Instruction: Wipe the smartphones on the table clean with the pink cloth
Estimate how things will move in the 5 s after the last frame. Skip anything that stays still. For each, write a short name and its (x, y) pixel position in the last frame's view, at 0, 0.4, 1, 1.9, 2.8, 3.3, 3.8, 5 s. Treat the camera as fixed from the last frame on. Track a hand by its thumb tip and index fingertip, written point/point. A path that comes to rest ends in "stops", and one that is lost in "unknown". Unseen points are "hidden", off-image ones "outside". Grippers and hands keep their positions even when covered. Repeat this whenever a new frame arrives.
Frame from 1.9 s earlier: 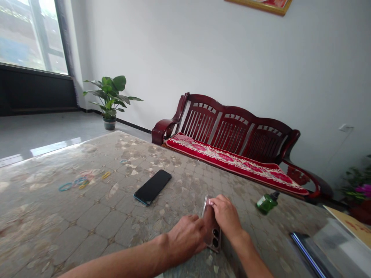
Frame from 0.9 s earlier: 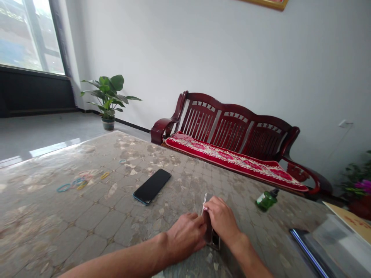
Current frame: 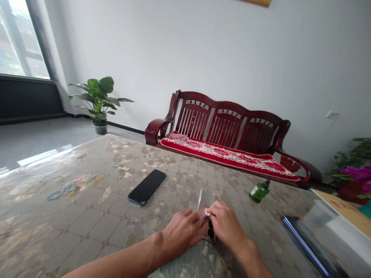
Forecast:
silver smartphone: (206, 216) (207, 214) (205, 215) (201, 207) (199, 209) (200, 209) (201, 209) (203, 210)
pink cloth: (208, 212) (219, 201) (222, 199) (216, 200) (211, 203) (215, 202) (215, 195) (216, 197)
left hand: (203, 235)/(201, 230) (201, 232)/(197, 232) (198, 207)/(218, 206) (191, 221)/(196, 207) (191, 225)/(195, 216) stops
right hand: (214, 212)/(206, 216) (220, 200)/(218, 196) (224, 198)/(221, 194) (219, 201)/(214, 200) (215, 204)/(209, 205) (219, 203)/(212, 205) (218, 193)/(213, 197) (216, 193)/(214, 195)

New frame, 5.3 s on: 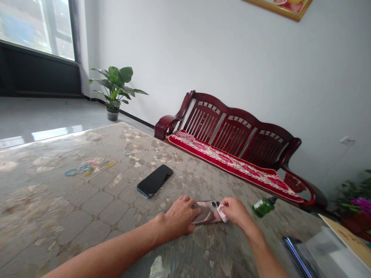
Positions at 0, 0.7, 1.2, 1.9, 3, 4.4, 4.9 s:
pink cloth: (223, 212) (218, 203) (220, 203) (211, 207) (212, 202) (207, 213) (205, 216)
left hand: (193, 226)/(196, 217) (193, 226)/(196, 217) (196, 229)/(197, 217) (202, 237)/(201, 229) (197, 239)/(197, 236) (197, 238)/(198, 234) (199, 242)/(196, 235)
right hand: (223, 208)/(220, 209) (221, 202)/(216, 206) (224, 205)/(218, 207) (216, 209)/(210, 210) (215, 204)/(209, 205) (212, 214)/(205, 217) (211, 218)/(204, 221)

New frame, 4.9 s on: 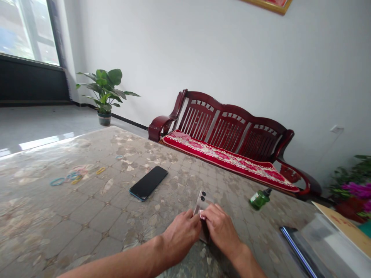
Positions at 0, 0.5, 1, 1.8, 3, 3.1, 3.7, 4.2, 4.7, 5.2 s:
pink cloth: (202, 214) (199, 212) (197, 210) (200, 208) (206, 207) (208, 201) (207, 198) (203, 216) (209, 211) (211, 215)
left hand: (197, 240)/(194, 234) (194, 236)/(194, 233) (193, 235)/(194, 233) (193, 237)/(194, 233) (193, 237)/(195, 235) (193, 237)/(194, 235) (193, 236)/(195, 235) (193, 233)/(195, 233) (200, 240)/(201, 238) (201, 214)/(206, 212)
right hand: (207, 215)/(201, 219) (203, 213)/(198, 216) (201, 211)/(196, 215) (204, 210)/(199, 213) (212, 212)/(203, 209) (212, 204)/(205, 202) (210, 202)/(204, 201) (207, 220)/(200, 220) (213, 216)/(205, 215) (214, 215)/(209, 219)

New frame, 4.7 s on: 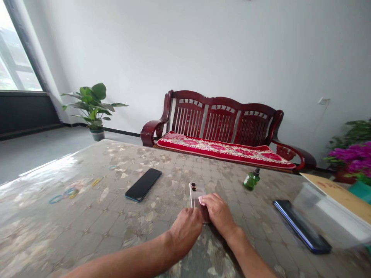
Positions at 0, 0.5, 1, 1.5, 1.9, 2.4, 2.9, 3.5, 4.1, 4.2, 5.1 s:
left hand: (197, 226)/(198, 225) (195, 204)/(200, 201) (192, 209)/(200, 193) (188, 207)/(187, 198) (187, 205)/(187, 202) (187, 205)/(186, 206) stops
right hand: (206, 203)/(199, 204) (207, 202)/(203, 206) (208, 202)/(204, 207) (211, 201)/(204, 202) (200, 205)/(194, 204) (201, 201)/(195, 202) (205, 195)/(200, 200) (207, 190)/(201, 189) (204, 194)/(200, 188) (203, 194)/(199, 190) (210, 201)/(203, 202)

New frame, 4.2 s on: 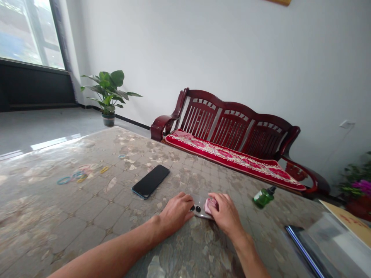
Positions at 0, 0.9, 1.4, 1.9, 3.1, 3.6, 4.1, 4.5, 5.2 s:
pink cloth: (210, 205) (212, 209) (211, 210) (213, 211) (206, 204) (209, 204) (214, 205) (216, 208) (216, 210)
right hand: (212, 203)/(208, 197) (219, 212)/(211, 212) (213, 206)/(211, 210) (213, 206)/(213, 209) (209, 210)/(203, 206) (213, 208)/(207, 203) (218, 208)/(211, 207) (219, 211)/(212, 211) (220, 214)/(213, 214)

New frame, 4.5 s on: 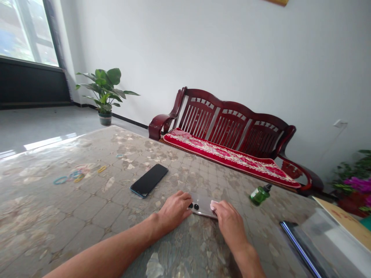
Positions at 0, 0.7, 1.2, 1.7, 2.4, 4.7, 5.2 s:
silver smartphone: (205, 208) (205, 208) (205, 207) (205, 207) (205, 207) hidden (210, 198)
pink cloth: (213, 205) (214, 207) (218, 202) (219, 203) (213, 206) (226, 193) (229, 194)
left hand: (191, 210)/(191, 209) (191, 210)/(192, 209) (190, 211)/(191, 209) (190, 210)/(192, 208) (193, 213)/(197, 205) unknown
right hand: (217, 208)/(210, 208) (217, 211)/(210, 212) (222, 205)/(216, 205) (223, 206)/(217, 206) (218, 209)/(211, 208) (231, 197)/(224, 192) (231, 195)/(227, 193)

